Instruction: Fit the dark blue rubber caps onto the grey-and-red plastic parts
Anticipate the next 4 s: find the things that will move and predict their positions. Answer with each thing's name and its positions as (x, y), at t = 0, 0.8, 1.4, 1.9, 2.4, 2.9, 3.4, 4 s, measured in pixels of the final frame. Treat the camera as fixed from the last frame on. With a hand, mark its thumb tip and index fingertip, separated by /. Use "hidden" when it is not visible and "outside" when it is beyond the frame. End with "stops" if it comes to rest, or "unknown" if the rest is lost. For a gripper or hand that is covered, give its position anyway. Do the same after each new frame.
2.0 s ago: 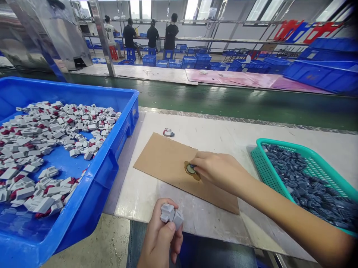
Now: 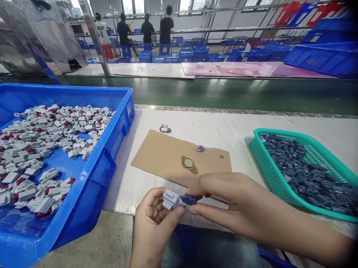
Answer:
grey-and-red plastic part: (172, 199) (174, 209) (176, 219) (171, 205) (169, 209) (165, 207) (163, 205) (142, 189)
dark blue rubber cap: (189, 199) (186, 208) (181, 215) (177, 204) (174, 206) (170, 204) (170, 205) (148, 185)
left hand: (184, 203)/(173, 192) (184, 215)/(175, 202) (176, 194)/(177, 211) (167, 184)/(175, 198) (165, 185)/(171, 201) (160, 184)/(167, 201) (163, 180)/(166, 197) (147, 169)/(142, 196)
right hand: (193, 206)/(189, 202) (190, 217)/(185, 215) (182, 211)/(187, 210) (164, 154)/(153, 165) (156, 156)/(148, 169) (161, 155)/(153, 162) (166, 156)/(155, 163) (160, 184)/(148, 181)

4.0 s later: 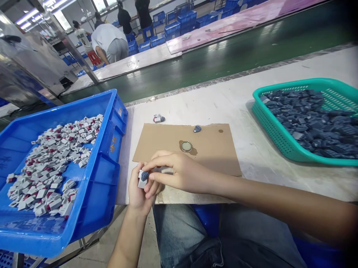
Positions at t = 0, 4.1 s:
grey-and-red plastic part: (142, 180) (172, 171)
dark blue rubber cap: (145, 176) (181, 170)
left hand: (143, 162)/(143, 187) (160, 142)/(174, 154)
right hand: (153, 173)/(142, 172) (180, 107)/(160, 125)

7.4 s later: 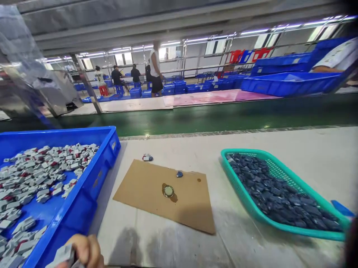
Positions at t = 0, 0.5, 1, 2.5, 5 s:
dark blue rubber cap: hidden (175, 185) (166, 190) (155, 230) hidden

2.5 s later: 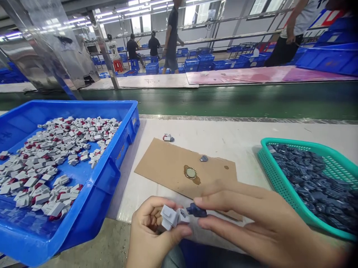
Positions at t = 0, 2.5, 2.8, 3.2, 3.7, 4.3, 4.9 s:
grey-and-red plastic part: (173, 217) hidden (179, 216) (186, 214) (185, 204) (168, 193) (156, 184)
dark blue rubber cap: (197, 211) hidden (188, 213) (194, 211) (189, 201) (196, 208) (160, 180)

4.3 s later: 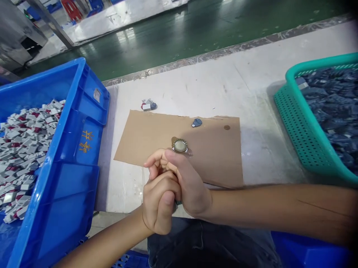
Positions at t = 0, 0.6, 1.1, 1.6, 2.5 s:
grey-and-red plastic part: (143, 187) (132, 175) (134, 174) (138, 176) outside
dark blue rubber cap: (175, 205) (136, 168) (137, 170) (143, 171) outside
left hand: (169, 194)/(178, 205) (125, 146)/(129, 158) (126, 145)/(129, 156) (132, 142)/(139, 160) unknown
right hand: (163, 148)/(149, 170) (148, 140)/(137, 137) (138, 168)/(131, 173) (135, 155)/(122, 151) (173, 153)/(140, 145)

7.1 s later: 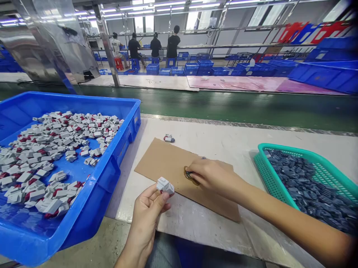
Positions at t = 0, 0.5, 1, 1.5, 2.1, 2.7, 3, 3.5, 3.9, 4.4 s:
grey-and-red plastic part: (165, 186) (167, 187) (182, 191) (183, 195) (187, 200) (181, 207) (189, 212) (179, 199) (181, 210) (185, 215)
dark blue rubber cap: (189, 174) (196, 173) (203, 186) (202, 196) (204, 203) (192, 208) (196, 212) (188, 197) (190, 210) (193, 216)
left hand: (170, 190)/(167, 181) (174, 192)/(171, 187) (190, 196)/(187, 192) (192, 200)/(190, 193) (196, 208)/(192, 199) (184, 195)/(187, 206) (185, 189)/(191, 206) (175, 184)/(181, 193) (177, 187)/(182, 205) (182, 197)/(186, 213)
right hand: (195, 172)/(191, 176) (198, 172)/(193, 175) (206, 189)/(203, 183) (204, 203)/(203, 196) (205, 209)/(204, 203) (198, 179)/(190, 180) (191, 150)/(173, 155) (184, 150)/(170, 159) (183, 159)/(170, 168) (192, 166)/(176, 177)

